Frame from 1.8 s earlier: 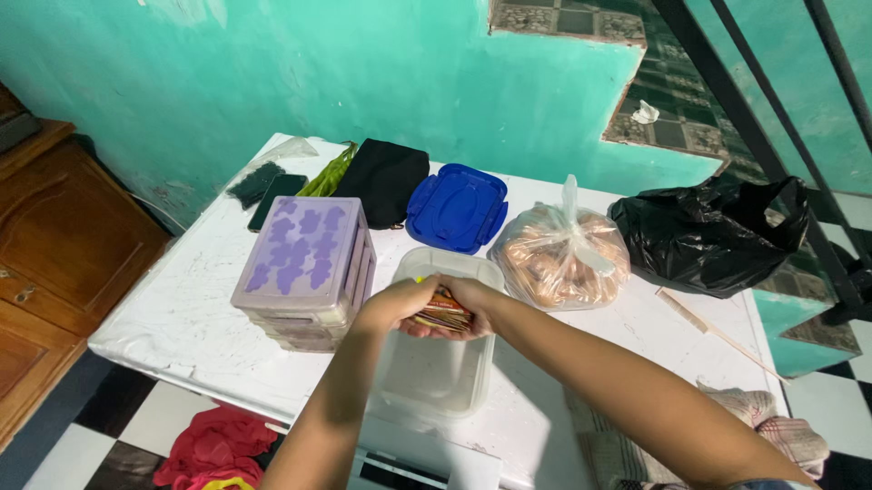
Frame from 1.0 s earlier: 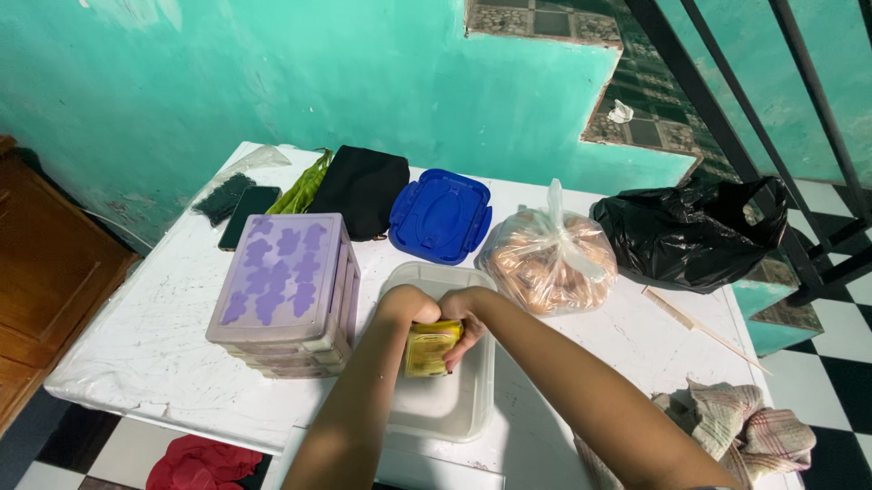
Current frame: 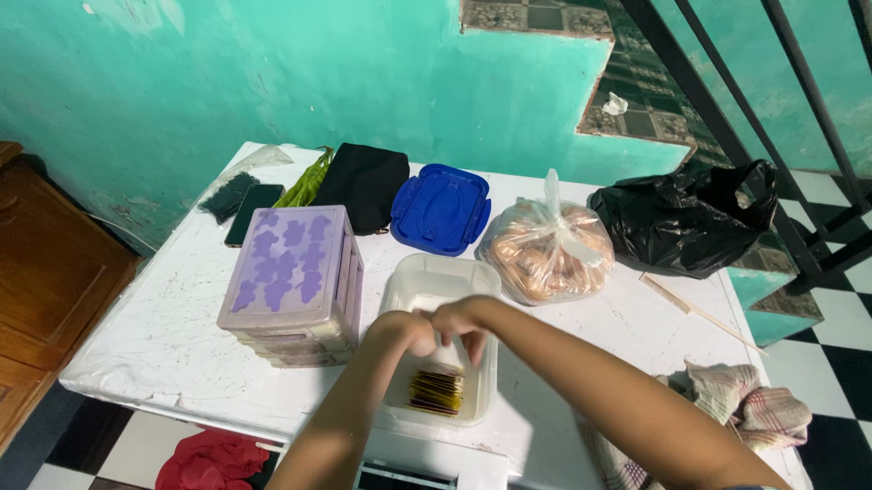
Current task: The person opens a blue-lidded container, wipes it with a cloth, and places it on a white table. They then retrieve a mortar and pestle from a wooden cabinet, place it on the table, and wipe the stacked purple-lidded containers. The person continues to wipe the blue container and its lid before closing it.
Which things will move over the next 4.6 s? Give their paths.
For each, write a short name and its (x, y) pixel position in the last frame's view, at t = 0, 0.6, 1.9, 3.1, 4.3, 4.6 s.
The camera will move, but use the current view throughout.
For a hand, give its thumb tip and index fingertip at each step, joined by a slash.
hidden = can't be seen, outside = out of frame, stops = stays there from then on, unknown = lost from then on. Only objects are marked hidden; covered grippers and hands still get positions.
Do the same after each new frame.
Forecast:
blue plastic lid: (440, 208) (438, 204) (490, 204) (443, 325) (452, 324) (459, 326)
plaid cloth: (722, 411) (722, 411) (722, 411) (722, 411) (703, 424) (627, 396)
left hand: (441, 339)/(436, 342) (431, 249)/(422, 261) (436, 142)/(403, 88) (404, 281)/(389, 265) (419, 292)/(402, 262) (423, 294)/(403, 265)
right hand: (421, 312)/(449, 341) (439, 241)/(443, 227) (571, 116)/(568, 110) (471, 275)/(504, 252) (717, 408)/(781, 406) (657, 382)/(687, 353)

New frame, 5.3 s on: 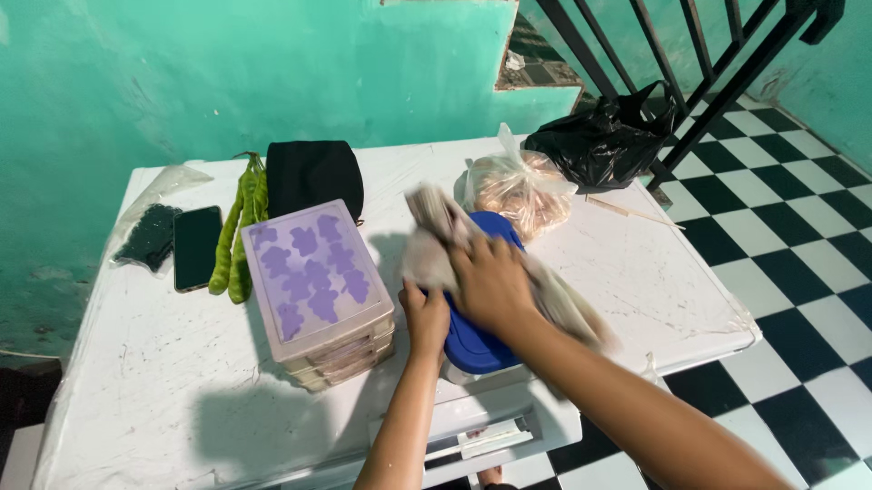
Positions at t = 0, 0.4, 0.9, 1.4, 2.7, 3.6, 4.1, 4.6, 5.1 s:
blue plastic lid: (480, 306) (473, 308) (467, 309) (475, 283) (474, 282) (467, 261) stops
plaid cloth: (490, 272) (493, 245) (546, 284) (583, 317) (576, 330) (529, 300) (487, 365) (327, 301) (348, 293)
left hand: (440, 271)/(419, 247) (439, 279)/(418, 259) (428, 283)/(398, 259) (416, 269)/(394, 255) (410, 275)/(386, 264) (420, 281)/(395, 272) (316, 289)/(298, 275) (250, 318)/(252, 313) (255, 318)/(255, 317)
right hand: (452, 290)/(458, 253) (471, 254)/(467, 225) (507, 304)/(502, 272) (539, 290)/(528, 275) (518, 296)/(507, 295) (467, 291)/(459, 276) (402, 271)/(387, 231) (276, 263)/(260, 235) (313, 256)/(310, 231)

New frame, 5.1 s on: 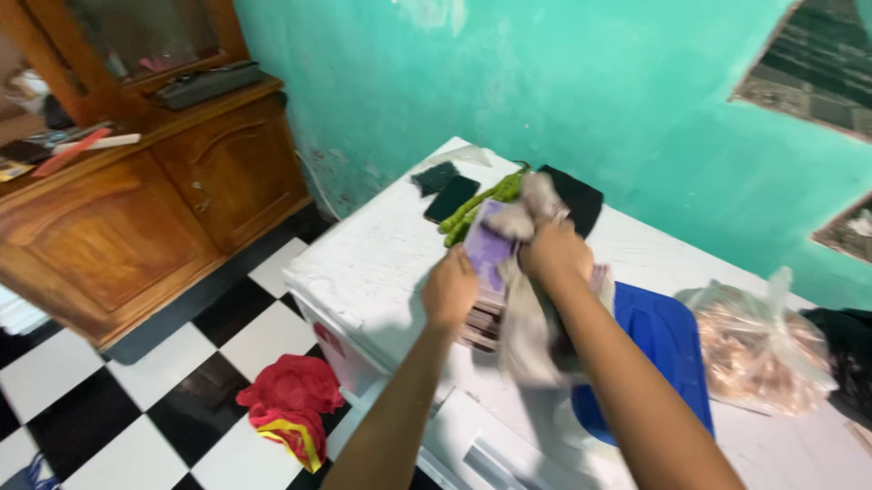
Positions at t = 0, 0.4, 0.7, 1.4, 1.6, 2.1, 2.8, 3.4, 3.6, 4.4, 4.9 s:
plaid cloth: (538, 279) (523, 306) (522, 290) (532, 272) stops
white mortar and pestle: (30, 84) (30, 84) (30, 84) (30, 84) (30, 84) (30, 84) (30, 84) (32, 80) (40, 92) outside outside
shallow clear plastic tray: hidden hidden hidden (32, 109) (32, 109) (32, 109) (32, 109) (32, 109) (20, 115) outside outside
beige ankle support sleeve: hidden hidden hidden hidden (32, 98) (32, 98) (32, 98) (32, 98) (32, 98) outside outside
left hand: (463, 256)/(461, 258) (469, 259)/(465, 266) (463, 286)/(446, 272) (103, 374)/(121, 366) (5, 379)/(41, 386) outside outside (7, 130)/(7, 135) (13, 136)/(16, 140) outside outside
right hand: (528, 247)/(539, 230) (485, 262)/(494, 240) (489, 250)/(509, 227) (174, 395)/(176, 344) (75, 381)/(84, 335) outside outside/(1, 156) (32, 82)/(30, 92) (43, 95)/(35, 99) outside outside

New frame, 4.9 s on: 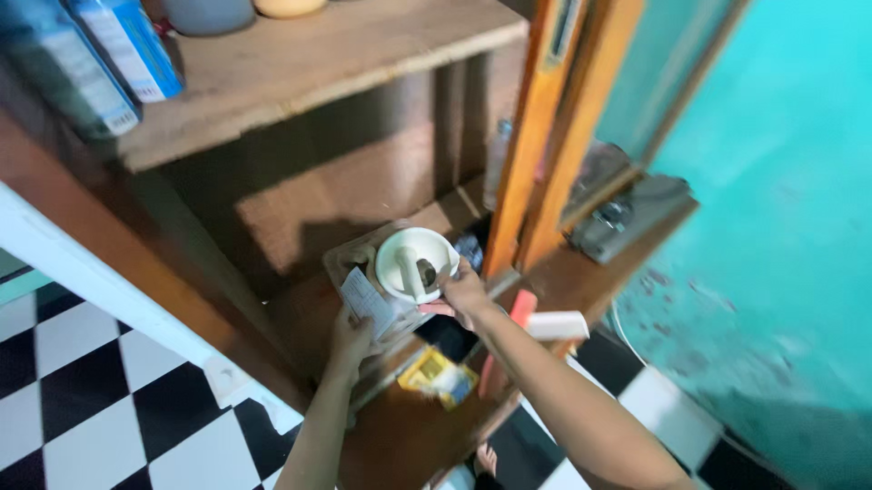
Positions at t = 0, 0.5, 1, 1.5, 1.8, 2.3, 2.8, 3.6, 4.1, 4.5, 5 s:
white mortar and pestle: (416, 265) (619, 412) hidden hidden hidden hidden hidden hidden hidden hidden hidden
shallow clear plastic tray: (383, 286) (575, 393) outside hidden hidden hidden hidden hidden hidden hidden hidden
beige ankle support sleeve: (368, 257) (583, 335) outside hidden hidden hidden hidden hidden hidden hidden hidden
left hand: (369, 320)/(363, 303) (519, 394)/(528, 368) outside unknown
right hand: (436, 272)/(442, 254) (644, 444)/(657, 396) outside unknown

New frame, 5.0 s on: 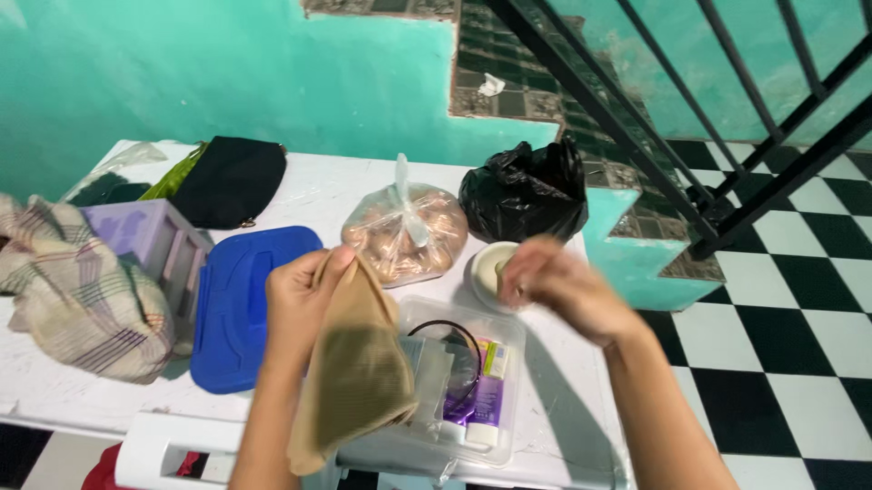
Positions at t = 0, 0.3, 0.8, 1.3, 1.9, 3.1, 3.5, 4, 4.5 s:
beige ankle support sleeve: (354, 361) (375, 309) (396, 315) (441, 290) (449, 339) (259, 305) (261, 317) (254, 316) (239, 323)
left hand: (349, 249)/(350, 265) (282, 237)/(302, 268) (331, 274)/(351, 289) (302, 292)/(367, 304) (385, 374)/(400, 306) (142, 296)/(131, 279) (189, 338)/(162, 310) (177, 339)/(164, 324) (184, 354)/(167, 346)
right hand: (530, 276)/(518, 268) (453, 276)/(436, 301) (411, 311)/(389, 316) (532, 246)/(542, 222) (501, 266)/(519, 233) (381, 274)/(379, 229) (334, 275)/(335, 253) (339, 259)/(363, 213) (313, 263)/(329, 257)

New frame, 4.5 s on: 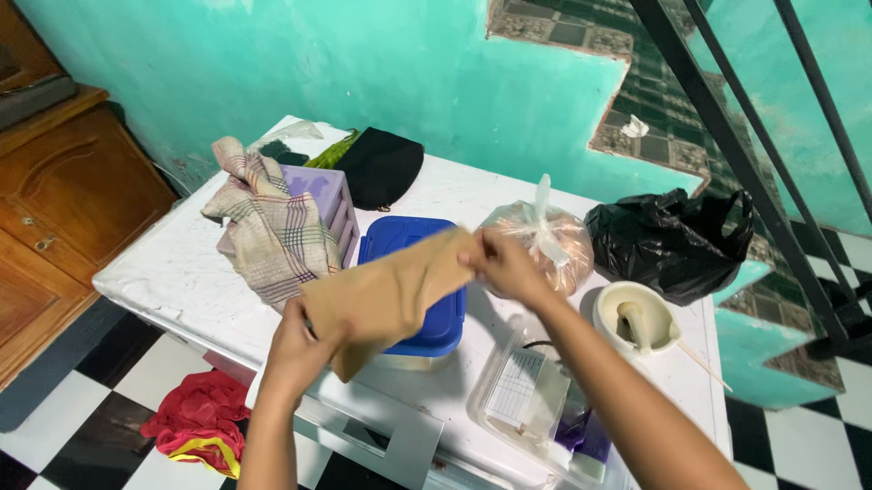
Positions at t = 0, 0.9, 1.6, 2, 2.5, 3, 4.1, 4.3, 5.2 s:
beige ankle support sleeve: (388, 295) (413, 268) stops
thin black headband: (552, 361) (552, 361) (584, 360) (618, 306) (609, 319) (579, 359) (603, 371) stops
clear plastic packet: (546, 403) (567, 388) (564, 369) (563, 362) (591, 374) (691, 398) stops
purple tube with white cap: (571, 433) (571, 433) (571, 433) (571, 433) (571, 433) (571, 433) (598, 374) (592, 368) (594, 419)
purple tube with white cap: (593, 446) (593, 446) (593, 446) (593, 446) (593, 446) (593, 446) (595, 401) (599, 387) (609, 423)
left hand: (338, 310)/(319, 299) (563, 415)/(539, 369) (516, 375)/(520, 323) (515, 358)/(513, 320) (562, 395)/(533, 361) (554, 399)/(545, 370) (575, 402)/(597, 385) (586, 389)/(595, 364) (539, 362)/(533, 330)
right hand: (460, 256)/(471, 254) (580, 403)/(571, 404) (618, 362)/(621, 346) (640, 325)/(659, 300) (626, 330)/(638, 304) (590, 361)/(587, 360) (580, 412)/(592, 399) (585, 408)/(606, 391) (641, 383)/(648, 373)

